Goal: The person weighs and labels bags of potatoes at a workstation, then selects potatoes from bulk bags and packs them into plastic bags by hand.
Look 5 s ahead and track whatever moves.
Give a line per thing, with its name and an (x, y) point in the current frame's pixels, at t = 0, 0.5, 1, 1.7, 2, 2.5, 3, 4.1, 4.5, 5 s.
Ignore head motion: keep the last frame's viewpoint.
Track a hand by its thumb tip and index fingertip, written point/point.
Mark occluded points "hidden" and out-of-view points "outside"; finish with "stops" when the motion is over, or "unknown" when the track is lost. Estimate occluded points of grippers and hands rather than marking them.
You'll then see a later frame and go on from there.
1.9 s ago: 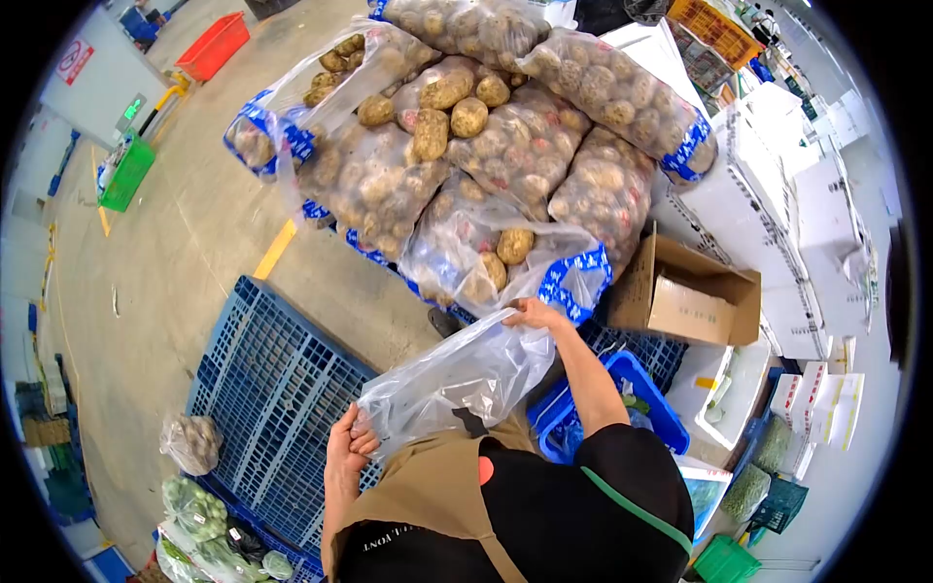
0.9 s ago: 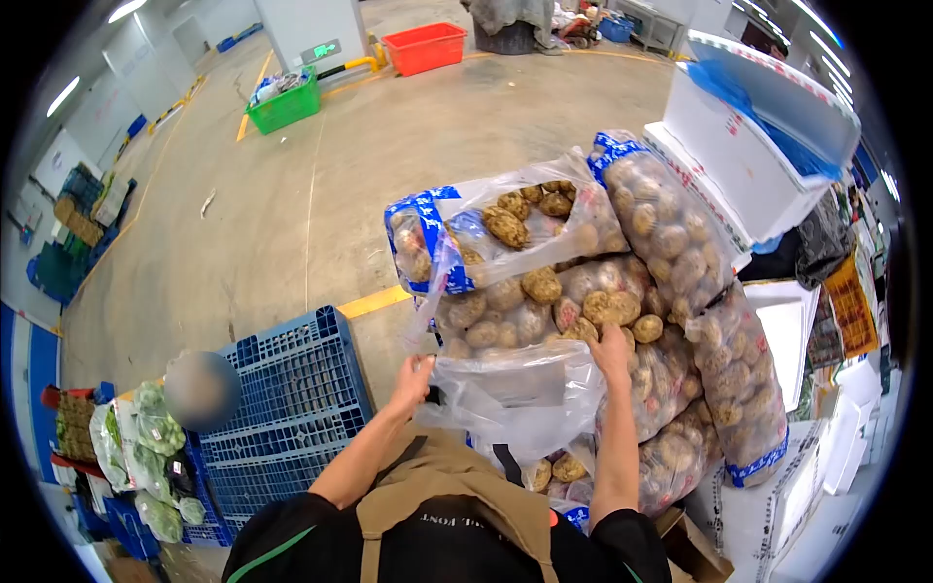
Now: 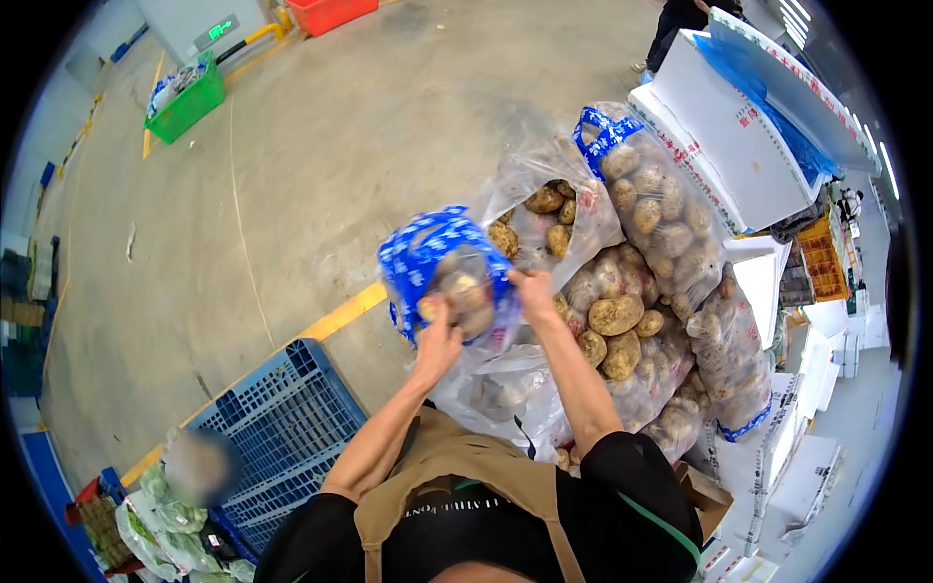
torn potato sack with blue trim: (488, 255) (508, 253) (504, 253) (499, 248) (492, 254) (493, 267) (487, 265) (495, 251) stops
red-bordered barcode labels: hidden hidden hidden hidden outside outside outside (345, 447) (361, 397) (443, 270)
left hand: (458, 330)/(441, 295) (465, 307)/(462, 281) (478, 334)/(472, 316) (465, 329)/(465, 312) (462, 333)/(457, 313) (460, 329)/(457, 313) (450, 339)/(446, 326) (295, 488)/(311, 472) (311, 428)/(336, 414) (443, 252)/(455, 259)
right hand: (508, 274)/(507, 277) (550, 288)/(546, 299) (495, 311)/(500, 319) (488, 300)/(492, 307) (523, 249)/(532, 257) (509, 225)/(524, 229) (508, 227)/(515, 233) (510, 219)/(516, 226) (522, 226)/(527, 234) (525, 225)/(539, 232)

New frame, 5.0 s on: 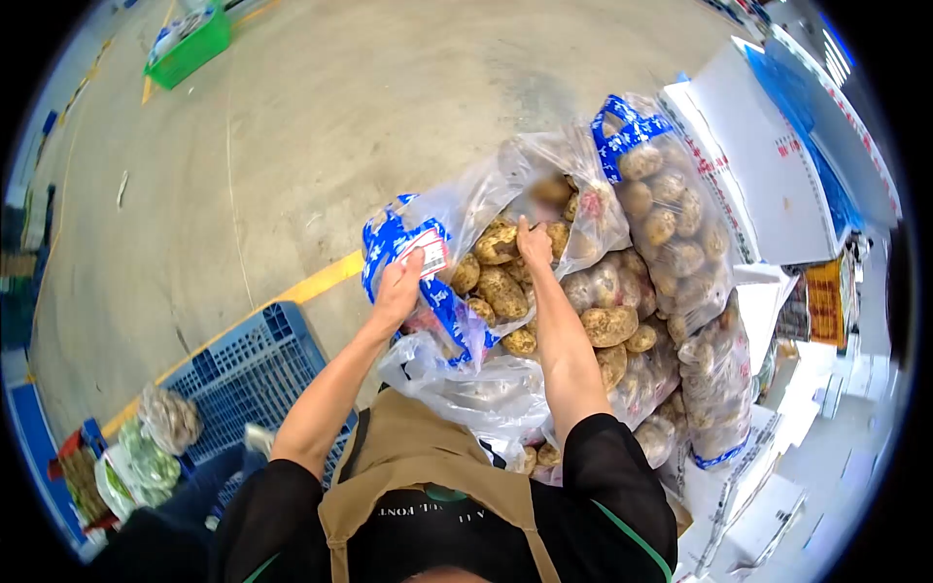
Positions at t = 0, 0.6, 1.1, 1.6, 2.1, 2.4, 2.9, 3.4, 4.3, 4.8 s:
red-bordered barcode labels: (427, 254) (492, 226) (488, 224) (474, 222) (494, 264) (504, 296) (517, 328) (577, 377) (510, 549) outside
large blemished potato: (497, 242) (509, 232) (522, 237) (509, 230) (515, 245) (515, 245) (515, 245) (515, 245) hidden hidden
dark rotten potato piece: hidden hidden hidden hidden (569, 306) (593, 341) (607, 424) (587, 506) outside hidden
left hand: (418, 251)/(434, 256) (492, 208)/(497, 227) (495, 208)/(503, 223) (480, 211)/(490, 219) (527, 268)/(534, 260) (543, 330)/(554, 315) (570, 420)/(586, 398) (562, 440)/(576, 436) outside outside
right hand: (523, 219)/(539, 227) (525, 223)/(532, 233) (523, 223)/(533, 242) (530, 230)/(542, 223) (574, 288)/(571, 286) (593, 325)/(587, 326) (605, 404)/(602, 401) (612, 494)/(602, 493) outside outside

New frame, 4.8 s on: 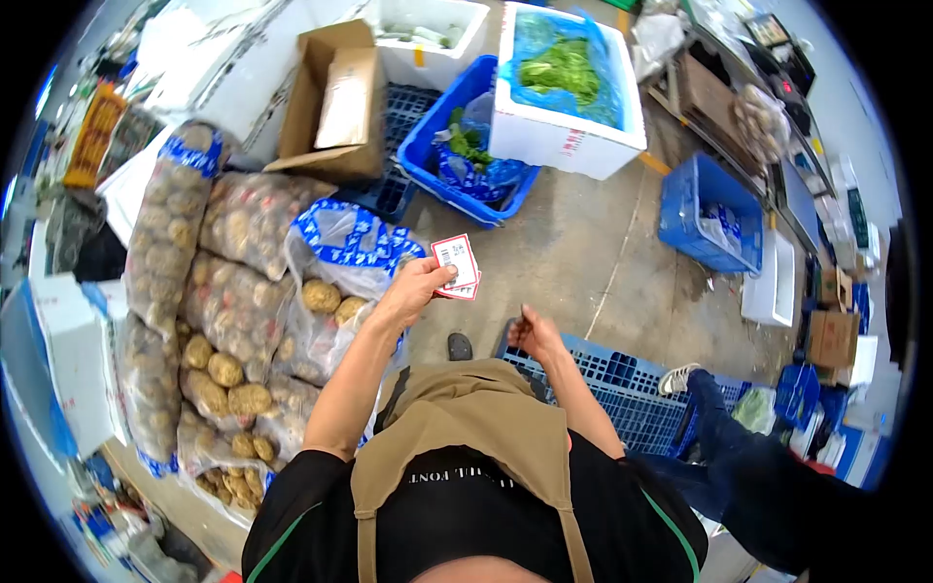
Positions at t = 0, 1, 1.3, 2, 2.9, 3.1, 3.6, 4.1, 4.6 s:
red-bordered barcode labels: (456, 267) (666, 125) (703, 103) (720, 39) hidden hidden hidden hidden hidden
left hand: (454, 265)/(465, 268) (668, 127)/(670, 122) (705, 108)/(703, 108) (720, 41)/(719, 39) (731, 61)/(731, 58) (750, 128)/(753, 132) (733, 233)/(729, 240) (672, 366)/(664, 370) (622, 357)/(621, 353)
right hand: (524, 305)/(518, 321) (607, 347)/(603, 354) (671, 318)/(668, 323) (717, 228)/(717, 230) (700, 188)/(695, 184) (667, 191)/(662, 188) (567, 196)/(564, 195) (549, 218)/(544, 219) (465, 386)/(459, 400)

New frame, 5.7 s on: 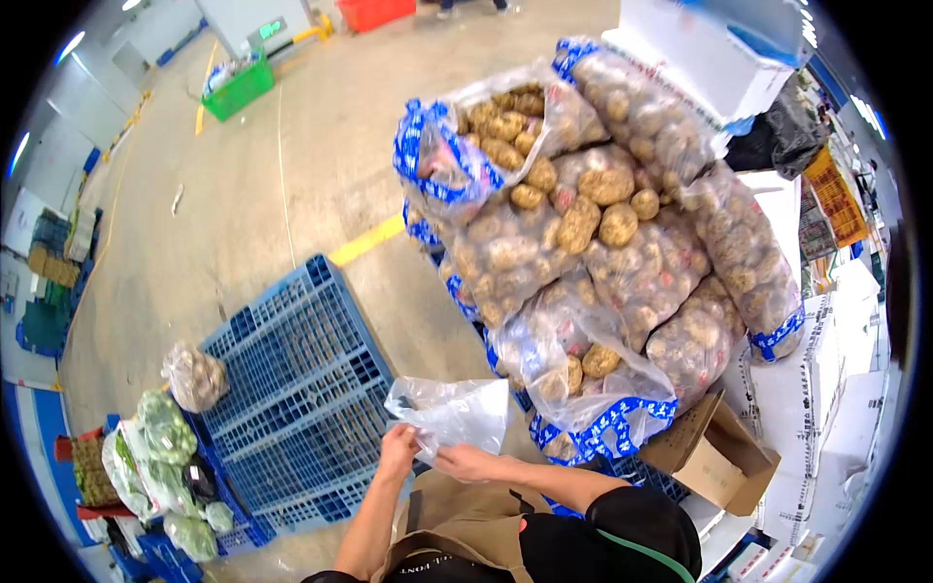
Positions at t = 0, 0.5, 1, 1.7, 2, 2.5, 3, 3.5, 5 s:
clear plastic bag: (455, 412) (533, 366) (571, 319) (532, 284) (527, 280) (541, 265) (543, 267) (542, 267) (548, 332)
large blemished potato: (503, 128) (503, 128) (503, 128) (506, 114) (499, 130) (501, 98) (504, 109) (532, 117) (553, 226)
left hand: (413, 427)/(419, 427) (400, 373)/(406, 362) (455, 280)/(465, 282) (460, 196)/(464, 201) (463, 191)/(469, 200) (481, 113)/(487, 130) (500, 119)/(500, 130) (477, 107)/(478, 120) (494, 178)/(504, 181)
right hand: (439, 463)/(441, 460) (590, 380)/(606, 359) (609, 288)/(619, 260) (519, 131)/(509, 111) (509, 128)/(490, 118) (505, 84)/(510, 89) (504, 98)/(511, 97) (535, 106)/(542, 110) (588, 207)/(563, 215)

